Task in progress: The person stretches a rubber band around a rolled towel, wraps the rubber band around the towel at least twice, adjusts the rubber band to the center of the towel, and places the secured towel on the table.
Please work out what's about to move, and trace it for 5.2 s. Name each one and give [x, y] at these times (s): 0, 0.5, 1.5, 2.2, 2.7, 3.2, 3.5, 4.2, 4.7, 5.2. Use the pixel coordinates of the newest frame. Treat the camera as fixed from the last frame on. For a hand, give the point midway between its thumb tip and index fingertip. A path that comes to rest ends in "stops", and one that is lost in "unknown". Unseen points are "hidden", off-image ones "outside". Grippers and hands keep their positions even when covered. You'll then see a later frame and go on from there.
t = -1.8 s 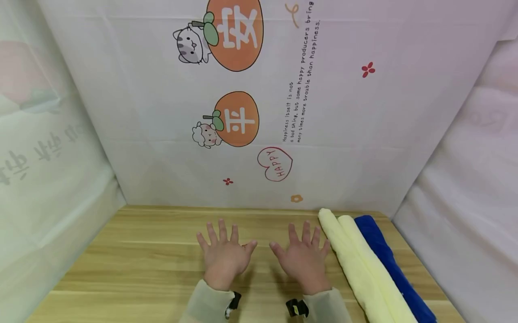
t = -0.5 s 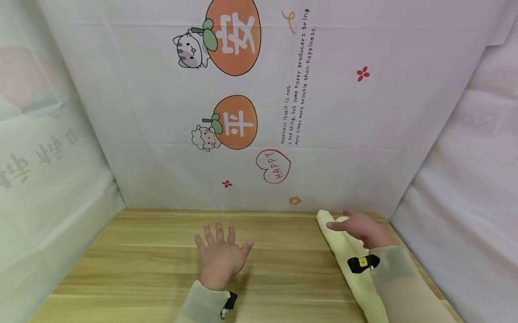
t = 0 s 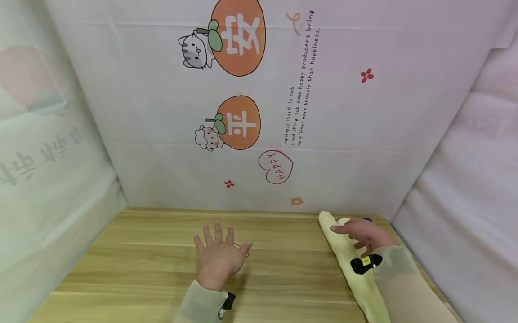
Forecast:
pale yellow rolled towel: [350, 271] [350, 271] [325, 259] [317, 252] [305, 221] [318, 249] [331, 262] [334, 254] [339, 252] [342, 257]
right hand: [343, 225] [338, 236] [324, 245] [320, 232] [318, 239] [322, 236] [321, 231] [324, 221] [326, 219] [326, 217]

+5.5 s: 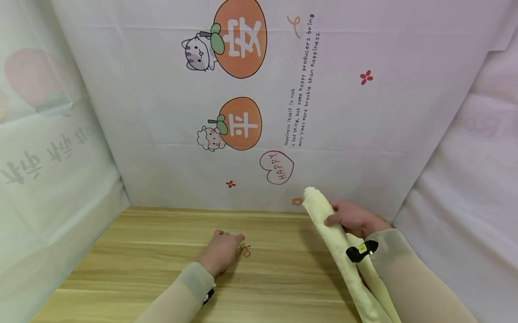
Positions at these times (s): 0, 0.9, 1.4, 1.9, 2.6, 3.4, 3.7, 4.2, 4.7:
pale yellow rolled towel: [340, 250] [342, 251] [341, 250] [341, 251] [341, 252] [340, 249] [338, 243] [324, 239] [314, 240]
red rubber band: [240, 249] [230, 241] [230, 232] [222, 223] [225, 222] [233, 226] [237, 226] [250, 230] [258, 225]
left hand: [245, 244] [235, 235] [234, 237] [226, 235] [227, 229] [244, 218] [249, 216] [260, 213] [266, 207]
right hand: [327, 217] [329, 218] [328, 219] [328, 221] [329, 224] [324, 219] [321, 218] [301, 217] [293, 220]

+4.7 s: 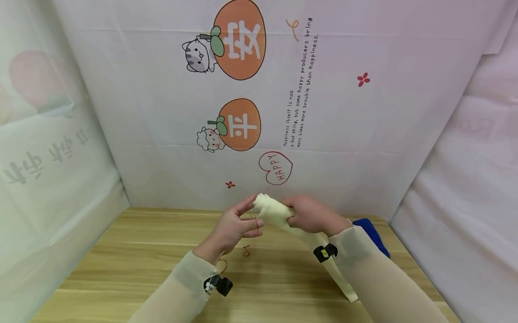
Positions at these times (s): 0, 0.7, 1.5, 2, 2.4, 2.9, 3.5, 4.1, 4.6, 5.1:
pale yellow rolled towel: [312, 240] [310, 247] [295, 253] [292, 254] [292, 254] [289, 255] [290, 258] [291, 252] [301, 250] [302, 246]
red rubber band: [257, 224] [260, 221] [261, 220] [262, 223] [264, 222] [264, 226] [261, 228] [267, 221] [278, 212] [281, 203]
left hand: [265, 207] [271, 212] [272, 220] [274, 223] [275, 224] [269, 222] [266, 221] [264, 216] [264, 226] [241, 215]
right hand: [292, 220] [284, 230] [275, 220] [267, 218] [268, 219] [273, 222] [269, 231] [275, 222] [287, 210] [295, 205]

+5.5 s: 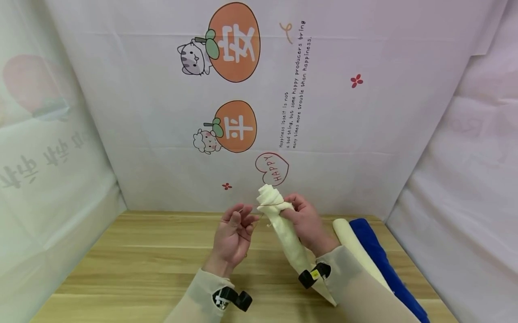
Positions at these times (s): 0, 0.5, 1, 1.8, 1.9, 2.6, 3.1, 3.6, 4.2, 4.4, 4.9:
pale yellow rolled towel: [295, 249] [293, 249] [292, 254] [286, 248] [283, 248] [295, 249] [302, 250] [265, 217] [297, 252] [296, 252] [293, 251]
red rubber band: [273, 205] [273, 203] [277, 210] [282, 191] [279, 192] [277, 199] [276, 210] [273, 218] [275, 215] [270, 218] [265, 217]
left hand: [244, 208] [249, 204] [276, 239] [231, 214] [226, 209] [267, 199] [271, 196] [282, 218] [273, 227] [271, 228] [265, 212]
right hand: [285, 208] [286, 209] [284, 209] [293, 201] [291, 202] [288, 200] [284, 213] [279, 223] [276, 218] stops

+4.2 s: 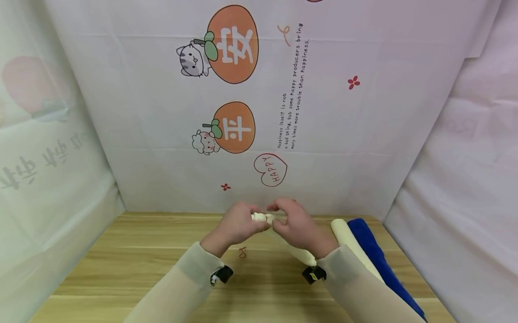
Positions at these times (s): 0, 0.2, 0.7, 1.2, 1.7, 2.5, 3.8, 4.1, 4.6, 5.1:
pale yellow rolled towel: [295, 251] [294, 252] [291, 250] [290, 250] [285, 244] [282, 245] [285, 256] [285, 253] [280, 249] [278, 247]
red rubber band: [274, 215] [269, 218] [264, 217] [265, 221] [260, 221] [263, 221] [264, 235] [262, 233] [259, 231] [259, 231]
left hand: [271, 226] [270, 228] [264, 212] [263, 219] [259, 217] [260, 217] [261, 220] [256, 219] [247, 216] [240, 213]
right hand: [275, 217] [274, 220] [272, 220] [273, 221] [278, 218] [270, 221] [278, 232] [281, 231] [285, 232] [289, 235]

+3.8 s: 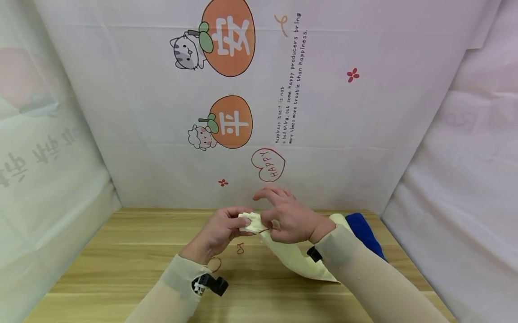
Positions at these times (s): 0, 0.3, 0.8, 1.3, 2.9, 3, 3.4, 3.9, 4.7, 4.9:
pale yellow rolled towel: [283, 252] [283, 249] [279, 245] [276, 243] [277, 246] [278, 246] [277, 249] [277, 248] [275, 247] [273, 246]
red rubber band: [262, 231] [260, 230] [257, 228] [257, 227] [273, 238] [274, 238] hidden hidden [268, 238] [267, 235]
left hand: [259, 217] [254, 216] [245, 213] [238, 210] [242, 207] [243, 207] [246, 206] stops
right hand: [277, 229] [279, 227] [283, 229] [288, 231] [293, 225] unknown

